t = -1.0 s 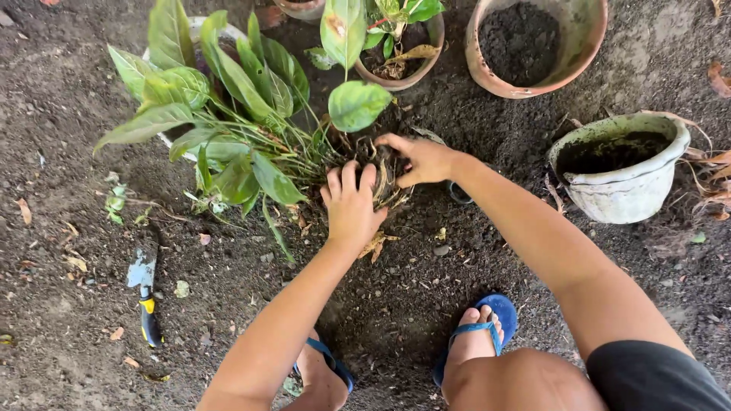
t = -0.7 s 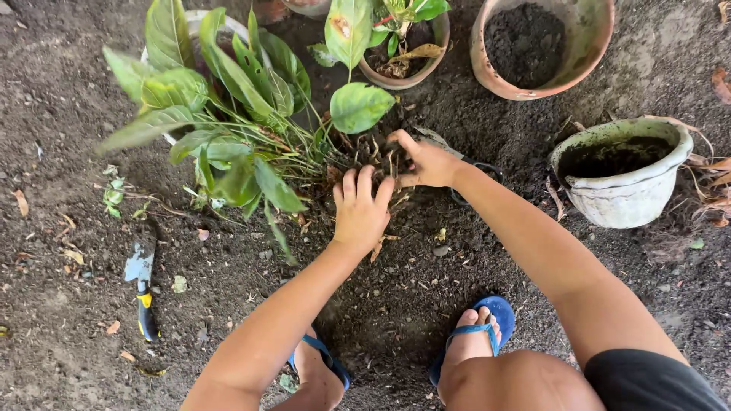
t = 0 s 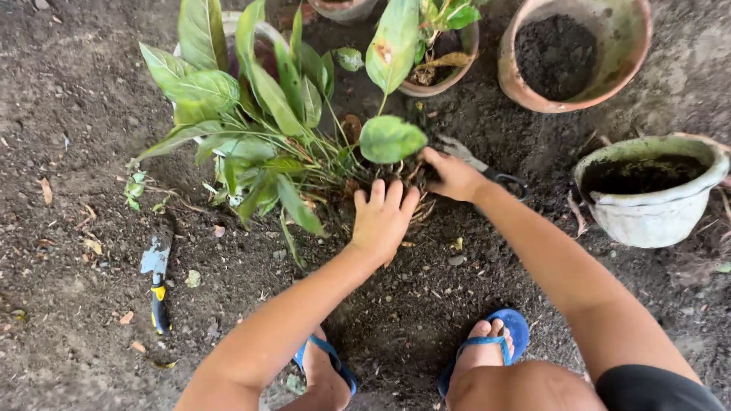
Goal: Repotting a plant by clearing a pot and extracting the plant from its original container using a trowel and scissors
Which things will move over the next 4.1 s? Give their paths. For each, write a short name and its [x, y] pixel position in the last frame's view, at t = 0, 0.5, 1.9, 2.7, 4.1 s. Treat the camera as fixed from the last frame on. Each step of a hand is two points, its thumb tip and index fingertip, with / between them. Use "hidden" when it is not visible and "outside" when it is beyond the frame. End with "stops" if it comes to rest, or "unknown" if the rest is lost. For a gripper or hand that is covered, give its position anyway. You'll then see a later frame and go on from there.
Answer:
leafy green plant with root ball: [290, 145] [295, 137] [290, 146] [252, 146] [267, 116]
left hand: [397, 219]/[412, 190] [389, 221]/[402, 194] [365, 158]/[299, 169] [333, 177]/[292, 154] [317, 160]/[285, 143]
right hand: [425, 185]/[416, 154] [411, 212]/[388, 167] [409, 216]/[414, 165] [398, 217]/[412, 156] [382, 165]/[399, 126]

